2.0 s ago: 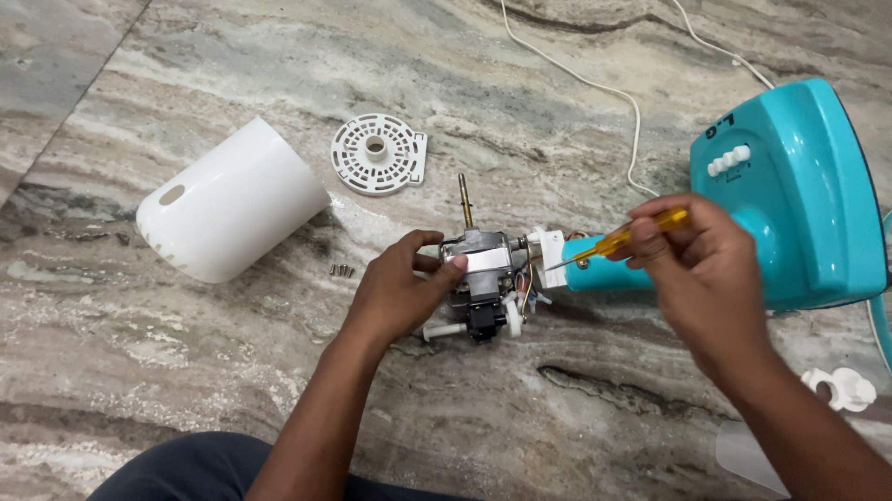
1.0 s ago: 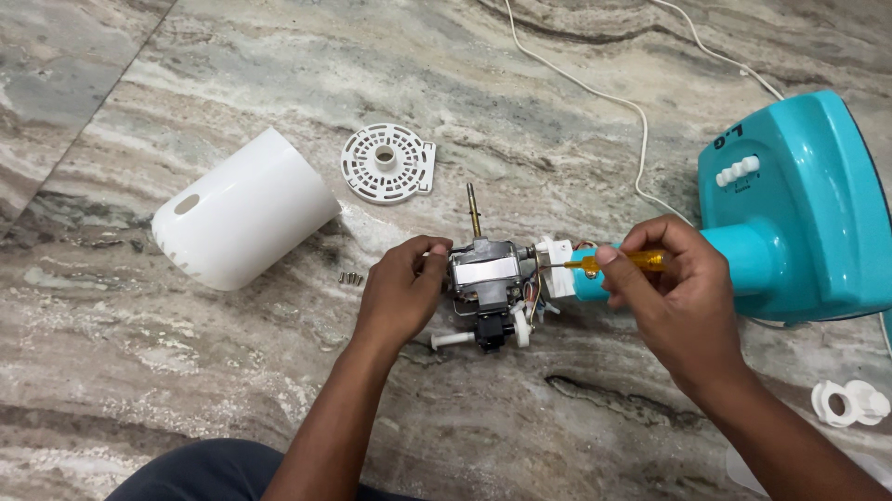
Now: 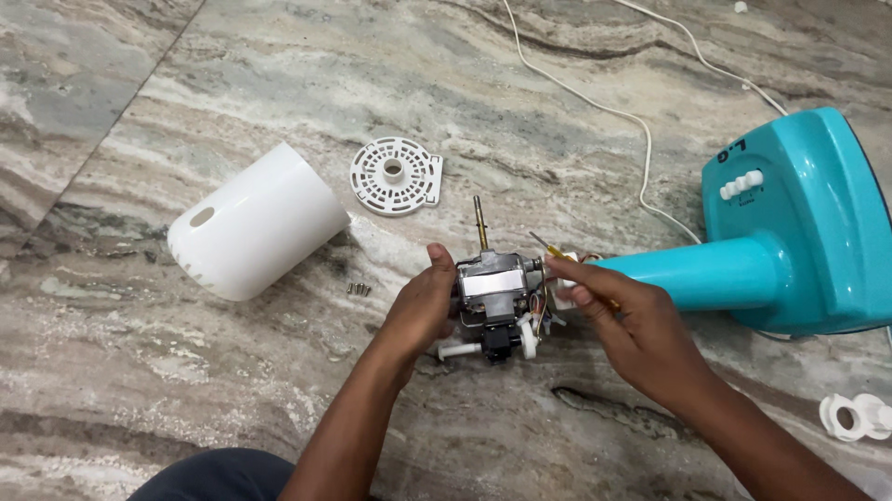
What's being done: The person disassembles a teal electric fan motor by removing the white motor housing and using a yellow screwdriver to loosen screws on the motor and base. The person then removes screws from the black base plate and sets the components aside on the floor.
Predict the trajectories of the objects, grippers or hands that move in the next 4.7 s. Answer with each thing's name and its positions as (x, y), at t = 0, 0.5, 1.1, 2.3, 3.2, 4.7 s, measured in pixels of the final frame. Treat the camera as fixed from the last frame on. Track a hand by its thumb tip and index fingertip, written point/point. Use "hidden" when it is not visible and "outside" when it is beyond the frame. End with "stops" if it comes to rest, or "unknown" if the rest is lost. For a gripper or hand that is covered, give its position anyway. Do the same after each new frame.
teal table fan with exposed motor: (711, 274) (714, 279) (732, 279) (674, 293) (770, 269) (774, 275)
yellow screwdriver: (571, 267) (572, 280) (615, 266) (674, 238) (639, 261) (662, 271)
left hand: (437, 240)/(465, 285) (437, 251)/(463, 275) (515, 341)/(487, 293) (514, 348)/(490, 294) (503, 316)/(481, 286) (515, 299)/(467, 277)
right hand: (573, 291)/(553, 261) (558, 308)/(559, 289) (590, 291)/(595, 279) (678, 223)/(669, 228) (640, 251)/(639, 253) (658, 255)/(630, 251)

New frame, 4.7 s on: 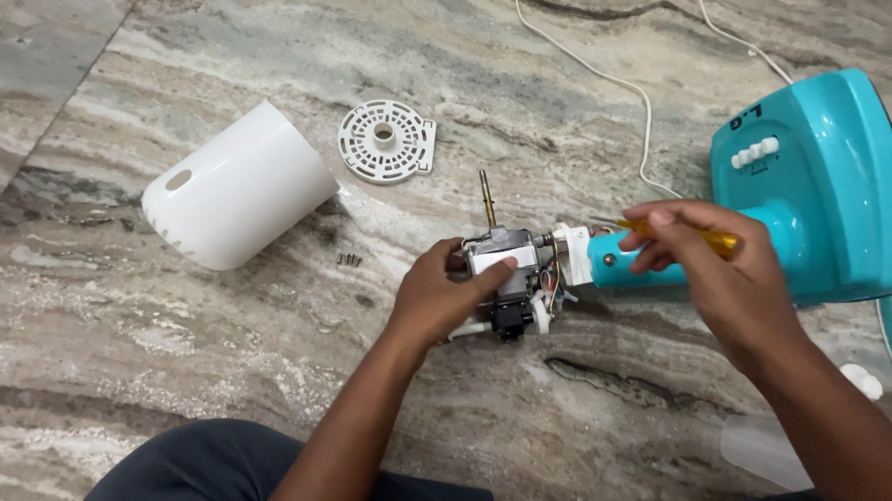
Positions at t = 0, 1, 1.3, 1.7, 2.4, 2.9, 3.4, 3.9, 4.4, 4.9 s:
teal table fan with exposed motor: (774, 237) (752, 223) (761, 224) (758, 227) (764, 244) (750, 263) (725, 272) (719, 272) (718, 275) (735, 270)
yellow screwdriver: (662, 232) (671, 221) (672, 216) (664, 220) (662, 227) (657, 220) (618, 240) (559, 257) (564, 255) (622, 223)
left hand: (511, 265)/(461, 244) (515, 316)/(477, 231) (510, 317)/(472, 230) (498, 316)/(470, 230) (490, 310)/(464, 221) (482, 257)/(441, 212) (485, 255)/(442, 226) (481, 255)/(443, 221) (481, 254)/(440, 221) (505, 278)/(434, 227)
right hand: (659, 216)/(630, 214) (635, 291)/(630, 215) (642, 292)/(631, 215) (634, 301)/(626, 225) (635, 310)/(627, 231) (622, 249)/(614, 223) (593, 267)/(560, 240) (555, 307)/(535, 283) (560, 307)/(532, 278) (571, 300)/(577, 222)

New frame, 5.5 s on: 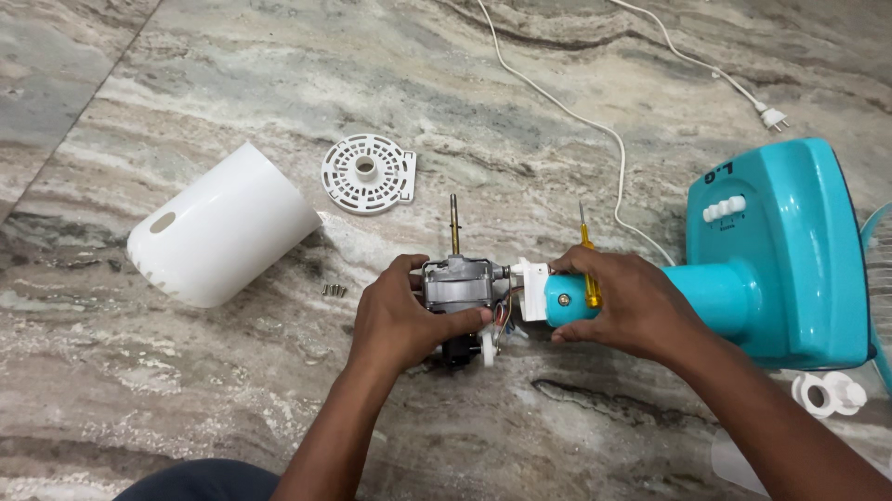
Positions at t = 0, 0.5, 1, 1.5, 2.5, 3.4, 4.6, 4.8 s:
teal table fan with exposed motor: (704, 296) (702, 279) (710, 280) (712, 291) (711, 309) (715, 329) (737, 307) (734, 308)
yellow screwdriver: (588, 255) (595, 253) (614, 231) (606, 237) (568, 253) (544, 284) (619, 248) (615, 245)
left hand: (486, 322)/(417, 264) (480, 330)/(418, 238) (477, 309)/(451, 215) (474, 316)/(452, 224) (417, 235)/(433, 270) (456, 279)/(427, 256) (443, 288)/(424, 248) (443, 293)/(428, 251)
right hand: (550, 345)/(554, 268) (557, 338)/(550, 260) (559, 315)/(567, 245) (557, 315)/(567, 260) (573, 339)/(549, 283) (558, 334)/(545, 318) (614, 340)/(598, 272) (612, 346)/(595, 274)

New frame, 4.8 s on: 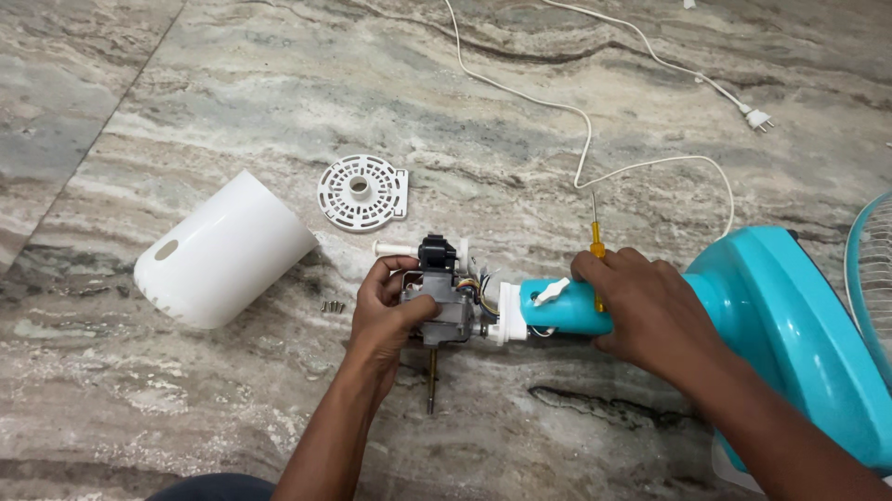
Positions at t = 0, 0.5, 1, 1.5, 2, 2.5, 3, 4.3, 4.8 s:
teal table fan with exposed motor: (714, 305) (717, 304) (701, 312) (694, 314) (709, 312) stops
yellow screwdriver: (598, 249) (599, 252) (595, 248) (596, 259) (590, 235) (591, 240) (565, 260) (562, 266) (584, 248)
left hand: (435, 304)/(420, 265) (437, 309)/(424, 268) (459, 307)/(430, 280) stops
right hand: (602, 348)/(581, 278) (591, 352)/(581, 280) (527, 289)/(577, 292) (534, 304)/(576, 299) (555, 290)/(561, 266) (558, 297)/(566, 276) (578, 310)/(547, 281) (551, 325)/(550, 298) (547, 314)/(571, 285)

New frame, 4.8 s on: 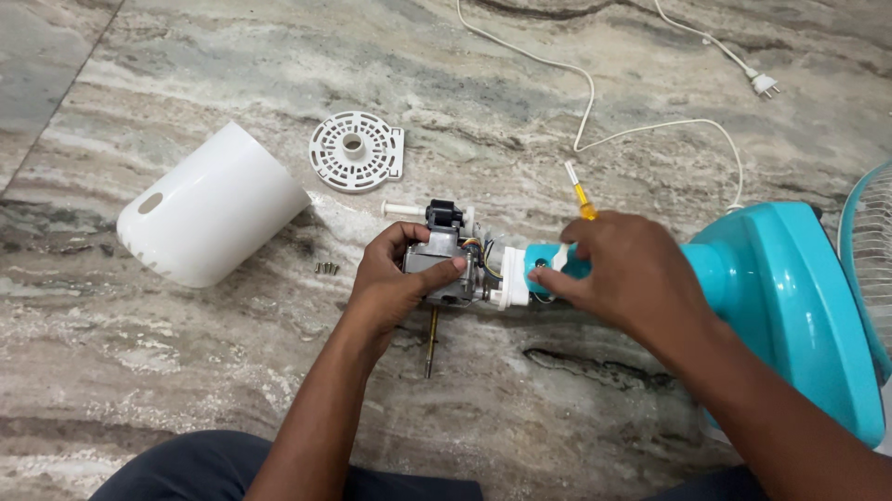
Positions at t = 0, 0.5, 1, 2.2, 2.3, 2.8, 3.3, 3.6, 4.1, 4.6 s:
teal table fan with exposed motor: (709, 276) (715, 278) (709, 279) (691, 281) (691, 283) (693, 281) (713, 279) (700, 277) (712, 279) (736, 281)
yellow screwdriver: (587, 210) (604, 209) (591, 211) (498, 345) (499, 350) (506, 355) (513, 361) stops
right hand: (546, 278)/(571, 249) (537, 269)/(583, 253) (541, 262)/(559, 238) (521, 369)/(504, 336) (525, 364)/(502, 332) (534, 373)/(522, 343) (541, 267)/(553, 230) (559, 277)/(545, 260) (542, 278)/(569, 250) (567, 241)/(587, 230)

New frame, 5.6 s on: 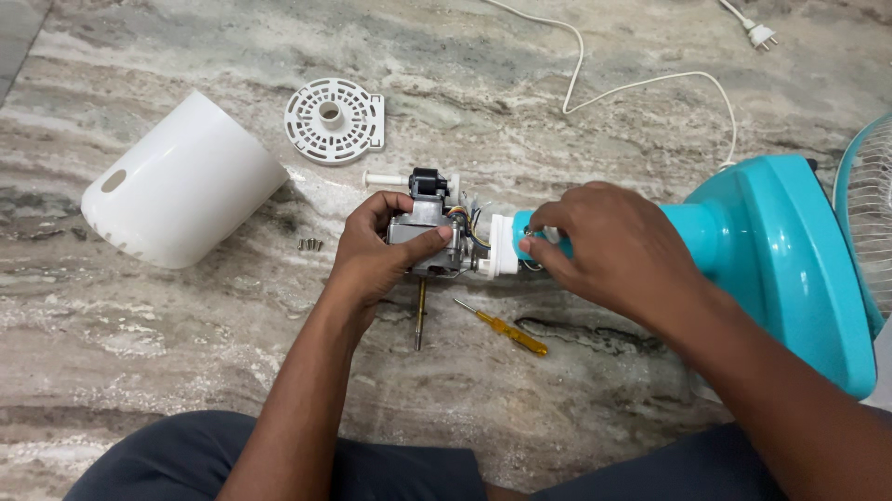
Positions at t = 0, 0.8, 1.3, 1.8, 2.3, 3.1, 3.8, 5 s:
white wing-knob bolt: (548, 230) (547, 217) (545, 226) (545, 224) (547, 219) (535, 228) (554, 215) (516, 144)
left hand: (447, 233)/(419, 212) (448, 234)/(420, 213) (448, 233)/(420, 213) (449, 232)/(421, 212) (448, 232)/(420, 213) (445, 232)/(417, 213) (445, 231)/(417, 213) (427, 201)/(400, 202)
right hand: (530, 246)/(545, 237) (532, 243)/(533, 188) (543, 219)/(548, 196) (556, 216)/(548, 201) (538, 237)/(543, 203) (543, 238)/(532, 226) (541, 216)/(533, 200) (512, 144)/(516, 130)

